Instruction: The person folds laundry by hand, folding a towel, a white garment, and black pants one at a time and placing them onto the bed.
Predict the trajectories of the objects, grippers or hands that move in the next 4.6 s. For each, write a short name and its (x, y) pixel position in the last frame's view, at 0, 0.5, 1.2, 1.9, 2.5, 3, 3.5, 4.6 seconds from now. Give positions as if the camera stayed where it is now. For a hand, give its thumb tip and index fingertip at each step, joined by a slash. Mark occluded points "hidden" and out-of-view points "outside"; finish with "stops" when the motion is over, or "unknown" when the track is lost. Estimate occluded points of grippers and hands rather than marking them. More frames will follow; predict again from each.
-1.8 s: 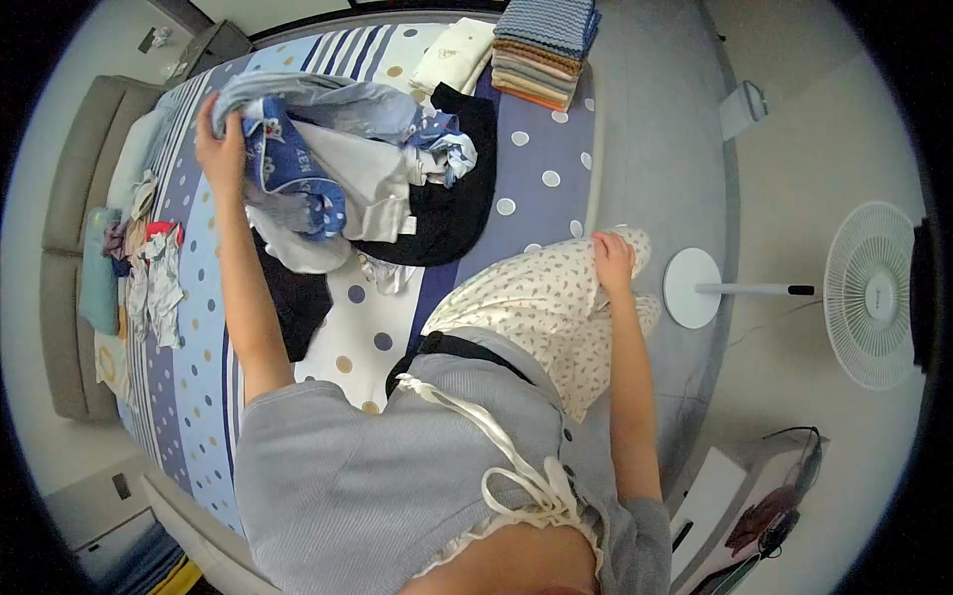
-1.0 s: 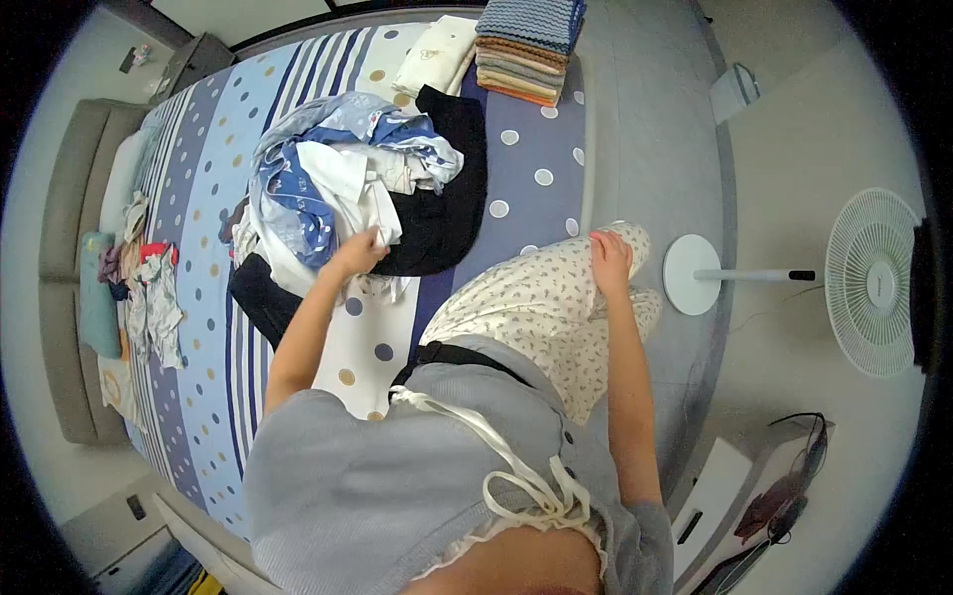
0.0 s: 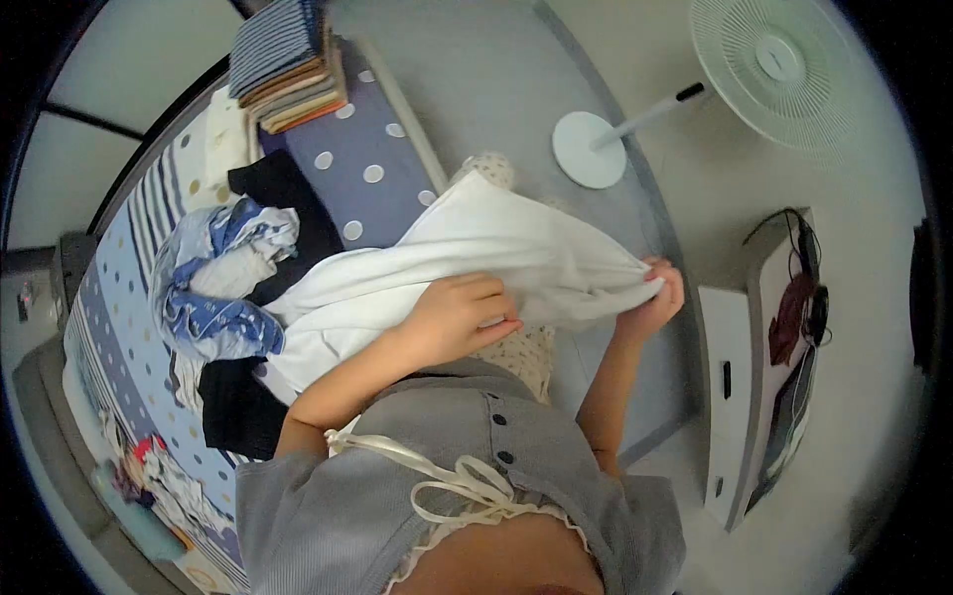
white short-sleeved top: (447, 260) (486, 246) (464, 257) (544, 223) (526, 228) (530, 225) (498, 215) (550, 209)
left hand: (509, 330)/(506, 316) (533, 319)/(563, 309) (570, 404)/(577, 405) (561, 236)/(569, 187) (562, 390)/(552, 384) (538, 370)/(543, 358) (533, 273)/(537, 259) (550, 130)/(568, 143)
right hand: (656, 277)/(641, 280) (670, 307)/(661, 314) (541, 328)/(533, 313) (538, 255)/(532, 242) (575, 235)/(570, 218) (590, 175)/(586, 153) (493, 279)/(486, 261) (582, 207)/(600, 179)

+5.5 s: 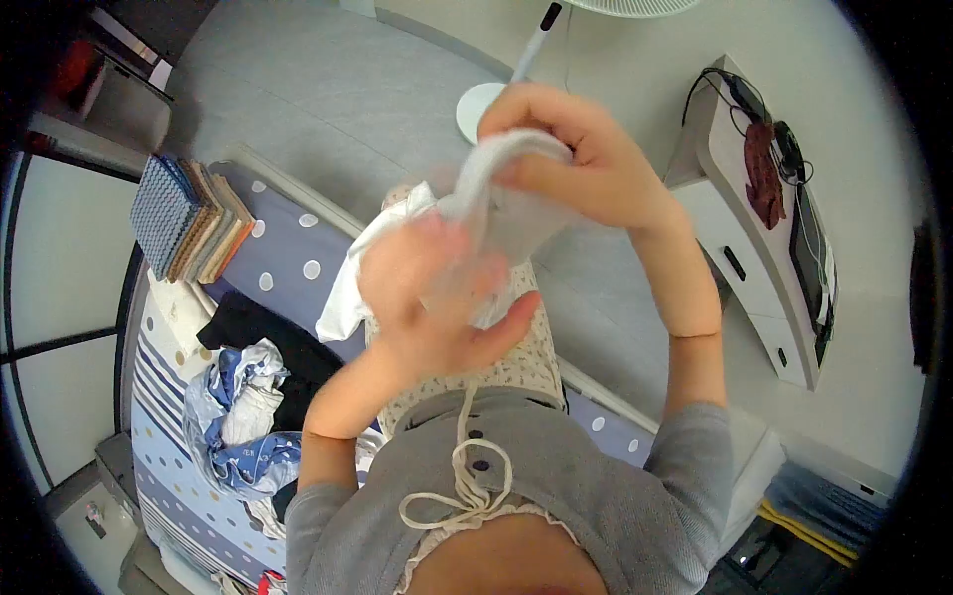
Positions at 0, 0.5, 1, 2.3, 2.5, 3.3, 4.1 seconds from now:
white short-sleeved top: (484, 216) (440, 208) (425, 256) (434, 252) (434, 249) (503, 179) (456, 250)
left hand: (519, 298)/(515, 269) (492, 237)/(486, 211) (476, 306)/(490, 289) (472, 319)/(464, 311) (467, 313)/(454, 304) (238, 104)/(238, 63) (579, 346)/(595, 331)
right hand: (496, 185)/(481, 160) (559, 88)/(524, 85) (553, 239)/(538, 197) (469, 327)/(455, 286) (477, 326)/(478, 305) (712, 175)/(731, 166) (531, 293)/(516, 272)

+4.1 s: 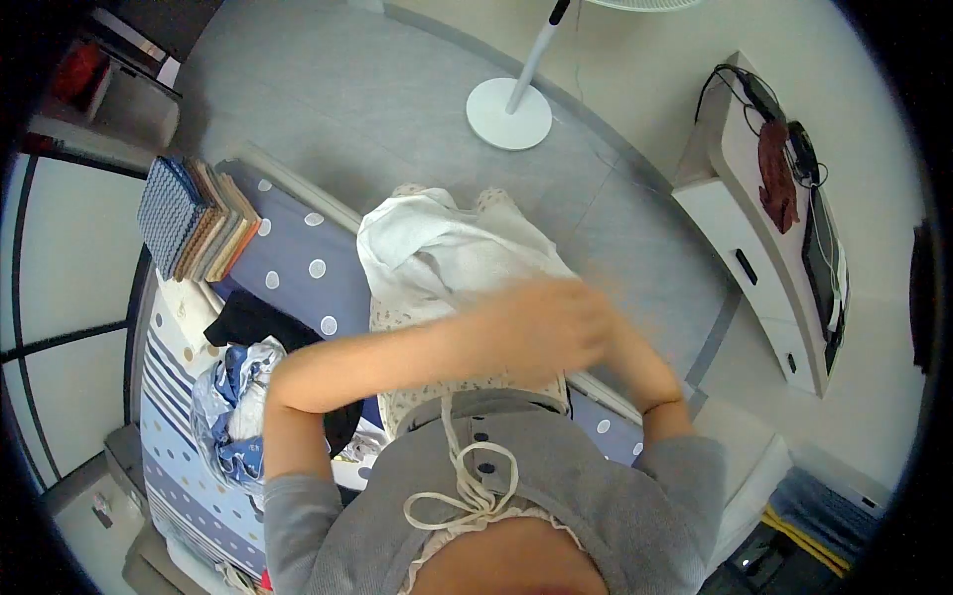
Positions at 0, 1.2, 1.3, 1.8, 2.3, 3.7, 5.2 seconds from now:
white short-sleeved top: (454, 256) (467, 271) (447, 283) (514, 262) (498, 238) (444, 165) (314, 113)
left hand: (576, 358)/(593, 343) (324, 278)/(340, 268) (300, 282)/(299, 259) (466, 219)/(456, 122) (396, 267)/(400, 250) (307, 150)/(306, 155) (184, 67)/(208, 22)
right hand: (531, 300)/(517, 277) (487, 300)/(492, 250) (492, 298)/(491, 247) (506, 260)/(517, 214) (520, 244)/(538, 190) (551, 147)/(532, 118) (370, 151)/(374, 140)

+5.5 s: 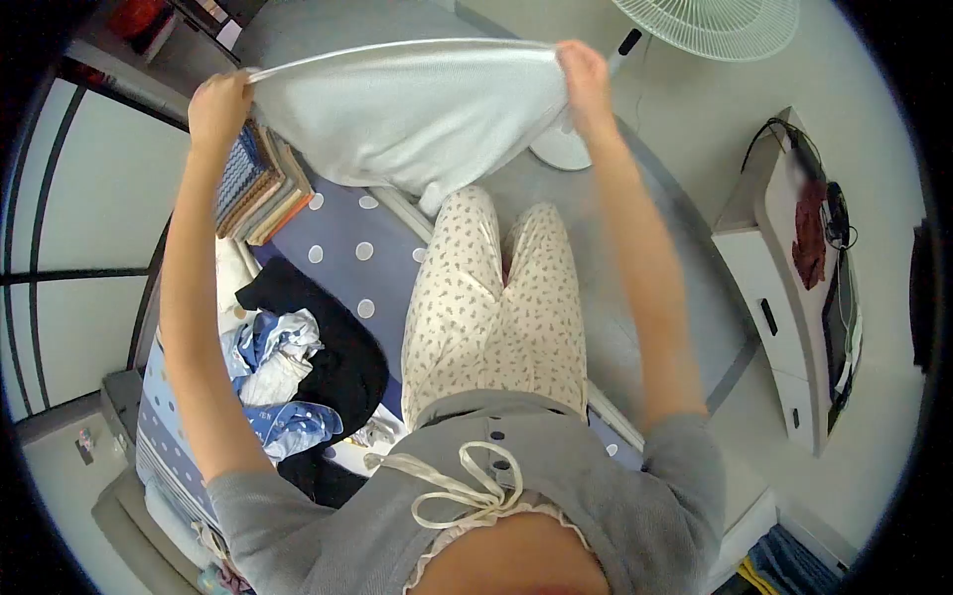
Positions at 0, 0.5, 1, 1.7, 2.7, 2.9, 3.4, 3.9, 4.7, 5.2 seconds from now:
white short-sleeved top: (414, 116) (467, 86) (462, 109) (391, 181) (474, 173) (477, 174) (481, 154) (498, 152) (517, 171) (480, 192)
left hand: (246, 87)/(245, 76) (251, 104)/(244, 102) (258, 179)/(260, 165) (233, 52)/(230, 63) (449, 121)/(499, 64) (444, 144)/(503, 84) (436, 179)/(429, 170) (449, 197)/(440, 177) (453, 219)/(456, 207) (320, 286)/(326, 269)
right hand: (558, 48)/(546, 51) outside outside (574, 316)/(562, 303) (510, 109)/(494, 99) (528, 114)/(513, 105) (532, 109)/(516, 97) (555, 120)/(541, 107) (591, 143)/(579, 127) (613, 125)/(602, 111)

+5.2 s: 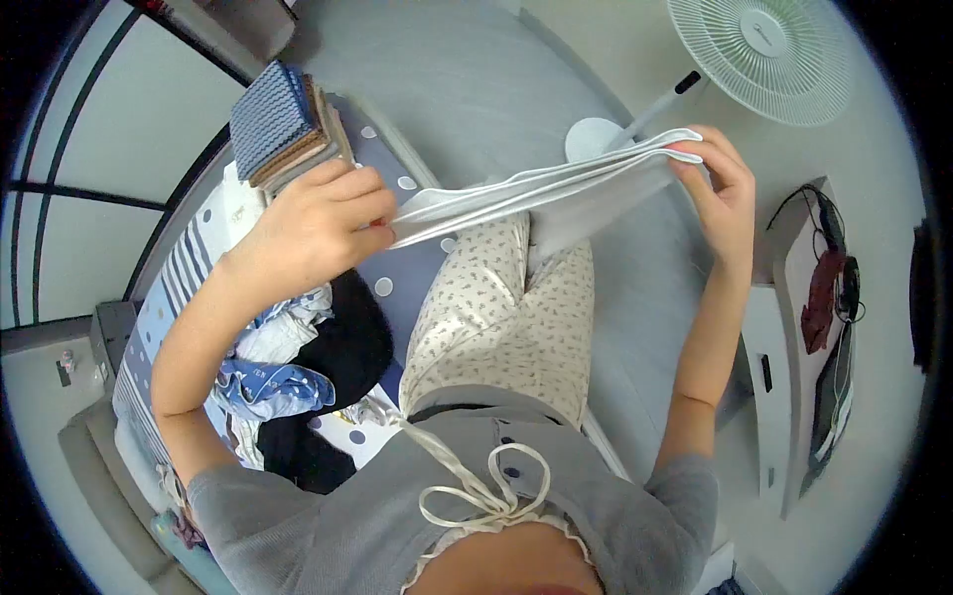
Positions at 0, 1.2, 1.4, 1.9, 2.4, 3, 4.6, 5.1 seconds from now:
white short-sleeved top: (551, 196) (551, 168) (538, 129) (665, 239) (524, 214) (520, 184) hidden hidden
left hand: (369, 253)/(380, 237) (348, 183)/(342, 178) (339, 89)/(316, 92) unknown
right hand: (677, 164)/(670, 148) (683, 142)/(676, 124) (723, 94)/(719, 75) unknown

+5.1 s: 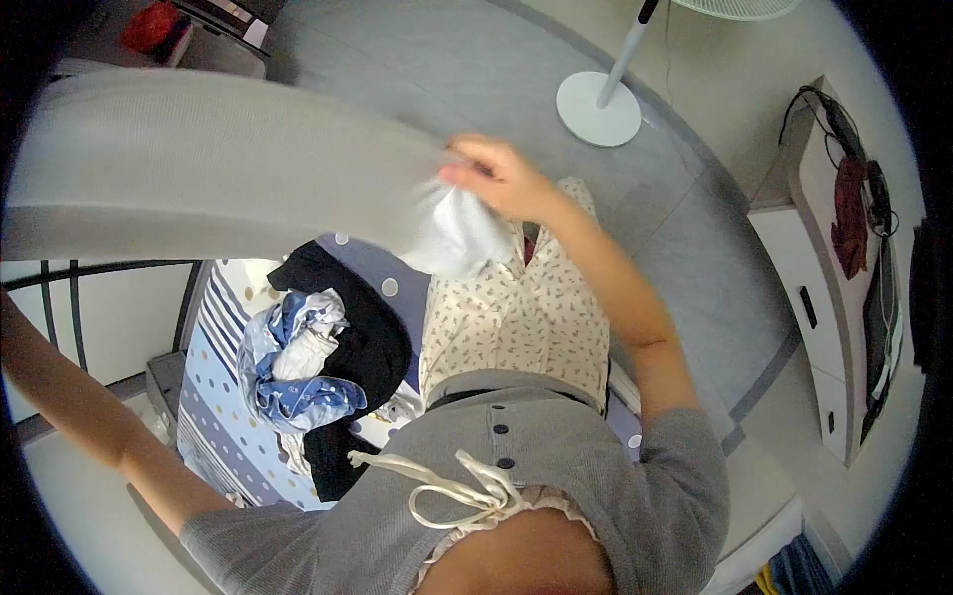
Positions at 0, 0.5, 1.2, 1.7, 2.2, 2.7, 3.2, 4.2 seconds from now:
white short-sleeved top: hidden hidden (476, 359) (490, 265) (510, 277) (532, 277) (545, 279) (544, 268)

